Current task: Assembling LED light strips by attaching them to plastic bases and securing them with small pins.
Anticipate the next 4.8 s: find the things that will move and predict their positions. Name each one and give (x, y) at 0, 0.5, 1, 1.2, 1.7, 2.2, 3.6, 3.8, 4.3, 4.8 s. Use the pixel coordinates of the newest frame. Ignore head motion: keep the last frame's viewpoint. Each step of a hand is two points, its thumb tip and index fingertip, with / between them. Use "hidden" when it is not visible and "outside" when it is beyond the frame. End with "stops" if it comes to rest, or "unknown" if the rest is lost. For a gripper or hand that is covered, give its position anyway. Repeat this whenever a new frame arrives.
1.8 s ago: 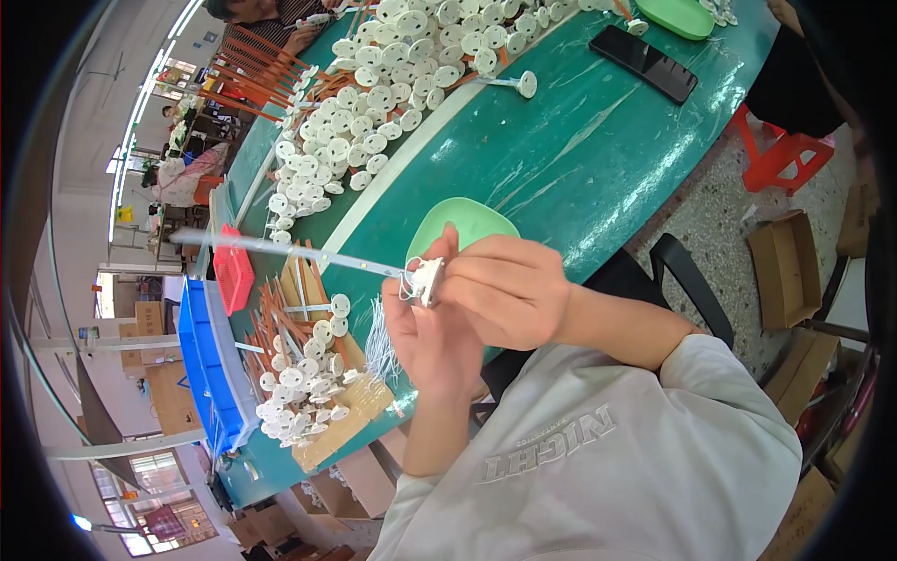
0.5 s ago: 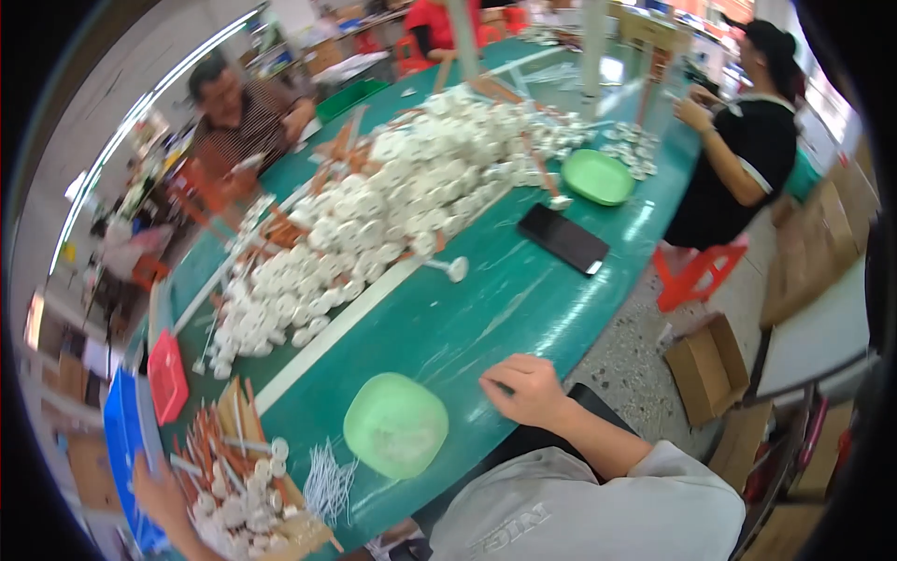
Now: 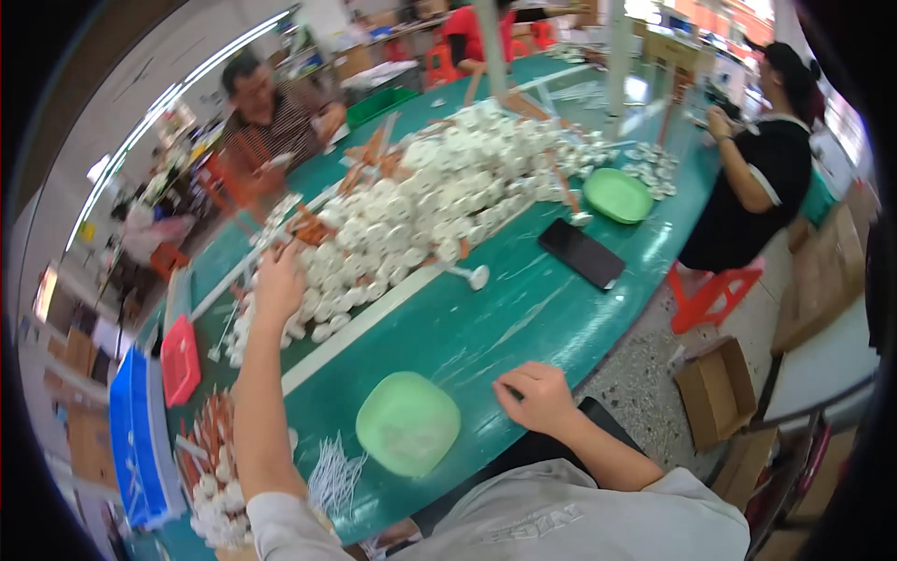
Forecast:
LED strip with round white base: hidden hidden (296, 310) (330, 387) (350, 404) (347, 397) (332, 428) (337, 432) (289, 435) (314, 427)
left hand: (303, 274)/(296, 250) (312, 258)/(311, 250) (299, 339)/(295, 338) (341, 430)/(338, 427) (394, 473)/(391, 456) (420, 478)/(408, 442) (372, 475)/(370, 445) (374, 475)/(375, 447) (345, 482)/(333, 459) (373, 477)/(361, 459)
right hand: (507, 384)/(510, 382) (503, 384)/(508, 383) (479, 400)/(481, 392) (408, 426)/(406, 409) (424, 474)/(409, 465) (432, 479)/(419, 475) (410, 439)/(401, 434) (400, 464)/(390, 461) (409, 411)/(394, 401) (417, 445)/(418, 437)

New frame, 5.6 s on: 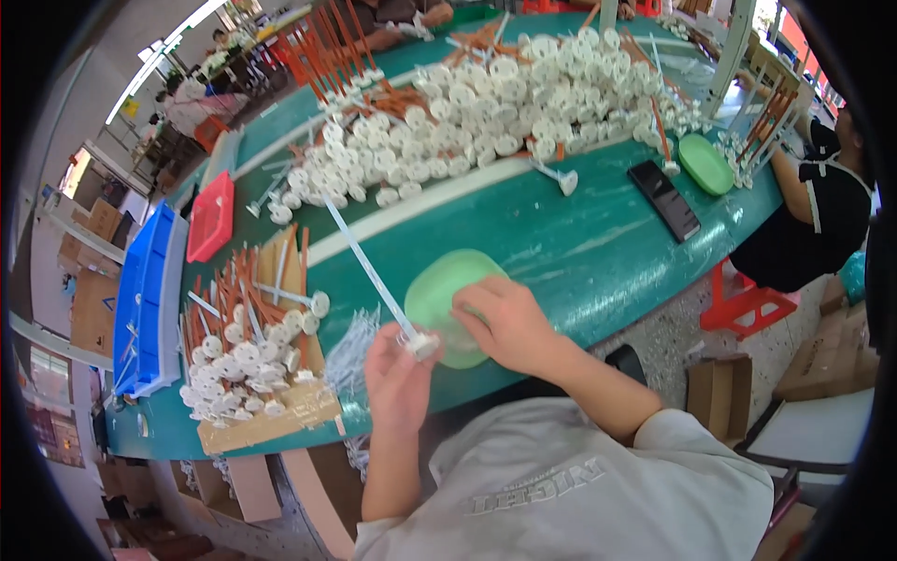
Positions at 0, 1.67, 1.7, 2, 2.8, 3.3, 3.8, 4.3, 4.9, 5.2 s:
LED strip with round white base: (376, 280) (383, 262) (380, 263) (385, 283) (401, 286) (402, 294) (397, 303) (406, 305) (434, 305) (402, 306)
left hand: (406, 354)/(405, 325) (404, 346)/(409, 284) (402, 350)/(407, 286) (383, 358)/(400, 292) (400, 339)/(415, 281) (421, 352)/(425, 293) (433, 352)/(423, 299) (443, 350)/(434, 301) (451, 357)/(454, 308) (462, 366)/(452, 314)
right hand: (465, 312)/(467, 305) (450, 356)/(449, 339) (452, 358)/(451, 340) (465, 356)/(467, 346) (480, 352)/(485, 347) (492, 343)/(495, 337) (485, 351)/(488, 344) (494, 356)/(505, 342) (492, 348)/(498, 342) (492, 354)/(493, 348)

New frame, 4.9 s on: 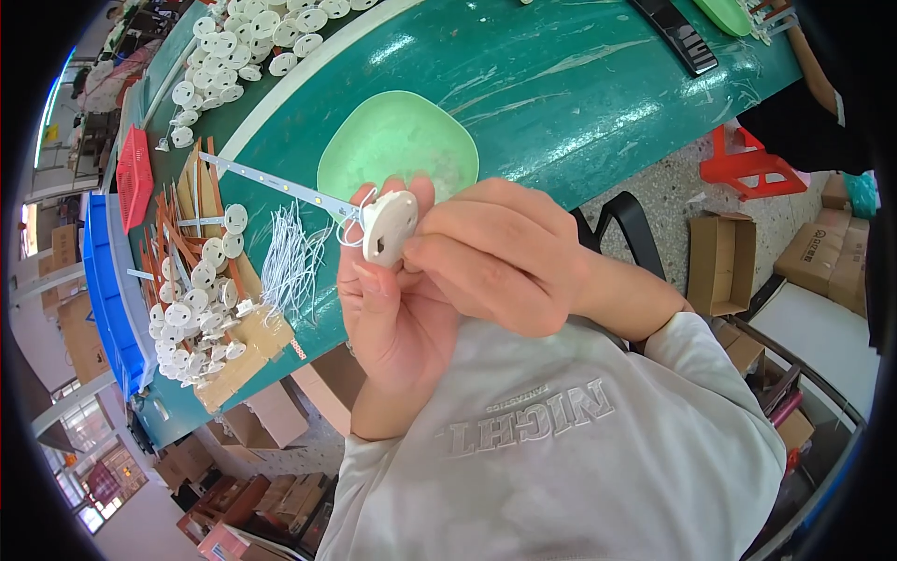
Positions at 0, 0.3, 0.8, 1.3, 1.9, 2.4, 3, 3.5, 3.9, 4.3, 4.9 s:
LED strip with round white base: (313, 198) (263, 218) (246, 239) (143, 352) hidden hidden hidden hidden hidden hidden hidden
LED strip with round white base: hidden hidden hidden hidden hidden hidden (314, 127) (356, 144) (337, 154) (284, 161) (328, 160)
left hand: (356, 275)/(358, 188) (377, 285)/(353, 199) (351, 334)/(339, 236) (158, 353)/(157, 352) (163, 146)/(144, 148) (221, 23)/(202, 32) (378, 227)/(318, 231) (435, 293)/(368, 235) (415, 283)/(401, 225) (408, 286)/(380, 233) (414, 277)/(387, 239)
right hand: (425, 239)/(426, 234) (428, 248)/(419, 246) (404, 279)/(393, 272) (561, 102)/(558, 104) (575, 87)/(576, 80) (546, 102)/(551, 99) (408, 264)/(410, 226) (452, 280)/(444, 271) (433, 271)/(435, 261) (437, 259)/(418, 260) (414, 253)/(406, 243)

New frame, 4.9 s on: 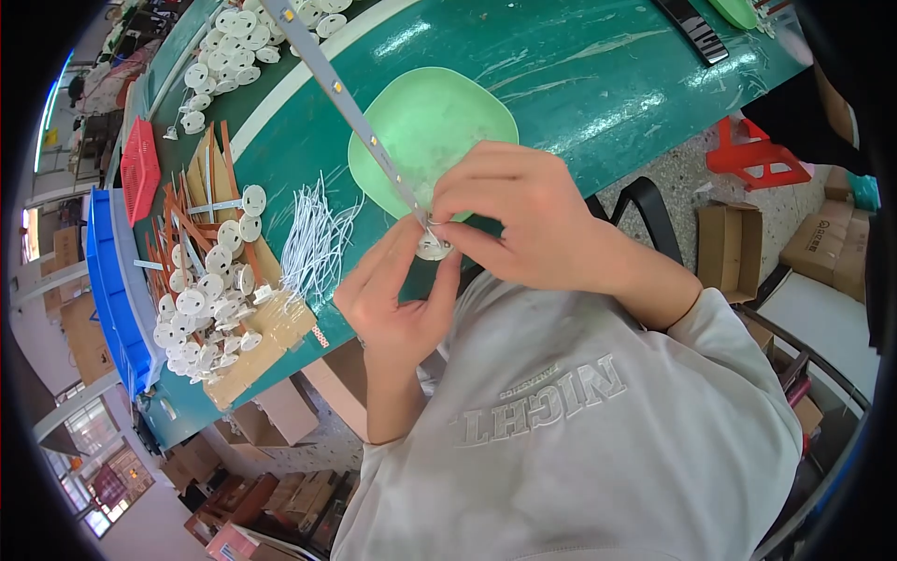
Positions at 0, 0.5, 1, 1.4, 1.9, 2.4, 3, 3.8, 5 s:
LED strip with round white base: (364, 130) (399, 138) (364, 138) (307, 132) (314, 147) (324, 132) (299, 130) (327, 115) (308, 114)
left hand: (451, 254)/(425, 214) (461, 263)/(439, 226) (450, 266)/(426, 231) (429, 269)/(403, 232) (410, 282)/(395, 235) (427, 278)/(407, 232) (421, 278)/(403, 238) (434, 264)/(413, 227) (415, 262)/(402, 226)
right hand: (455, 226)/(449, 215) (466, 219)/(466, 216) (584, 103)/(571, 119) (499, 79)/(476, 59) (420, 234)/(417, 228) (430, 237)/(425, 238) (494, 91)/(497, 87) (486, 173)/(470, 164) (445, 139)/(424, 114)

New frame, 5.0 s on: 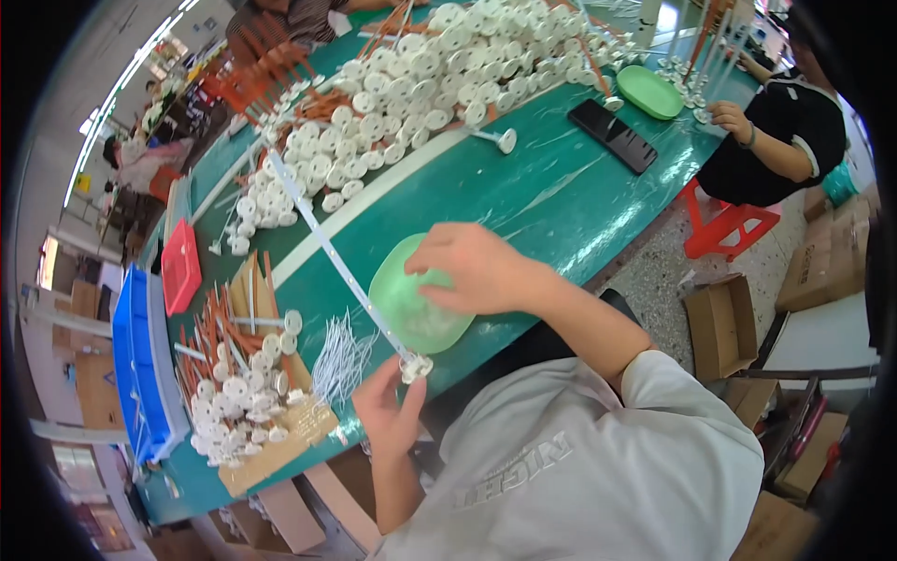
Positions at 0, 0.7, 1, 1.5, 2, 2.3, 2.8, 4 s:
LED strip with round white base: (341, 266) (336, 287) (281, 291) (344, 365) (387, 374) (405, 387) (415, 461) (409, 485)
left hand: (418, 379)/(408, 352) (426, 368)/(413, 342) (379, 326)/(366, 307) (456, 426)/(443, 392) (424, 460)/(443, 418) (426, 474)/(453, 432) (473, 487)/(437, 419) (501, 461)/(462, 417)
right hand: (434, 289)/(419, 273) (437, 310)/(429, 298) (435, 314)/(426, 300) (487, 395)/(480, 382) (510, 419)/(513, 419) (510, 427)/(518, 426) (534, 410)/(544, 415) (516, 426)/(510, 433)

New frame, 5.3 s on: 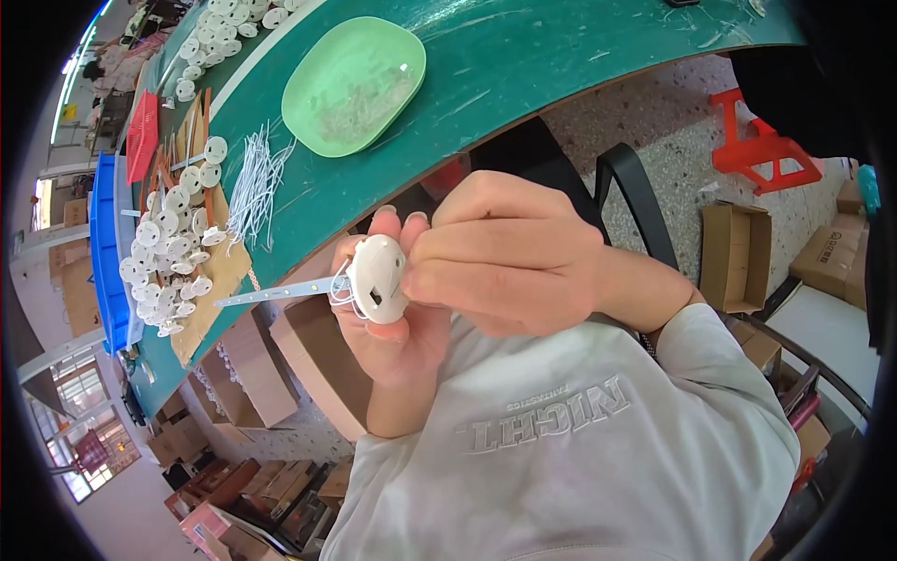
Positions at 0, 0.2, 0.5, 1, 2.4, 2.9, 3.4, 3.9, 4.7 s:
LED strip with round white base: (308, 288) (287, 294) (290, 270) (78, 339) hidden hidden hidden hidden hidden
LED strip with round white base: hidden hidden hidden hidden hidden outside (301, 151) (294, 157) (225, 144)
left hand: (369, 349)/(360, 234) (379, 348)/(359, 237) (381, 331)/(363, 231) (160, 296)/(158, 274) (250, 239)/(255, 243) (292, 228)/(297, 212) (406, 266)/(429, 200) (406, 273)/(412, 217) (312, 192)/(295, 161)
right hand: (435, 265)/(420, 267) (428, 265)/(415, 264) (421, 266)/(411, 258) (435, 72)/(453, 77) outside (331, 41)/(318, 0) (448, 243)/(428, 233) (445, 239)/(427, 233) (395, 39)/(388, 43)

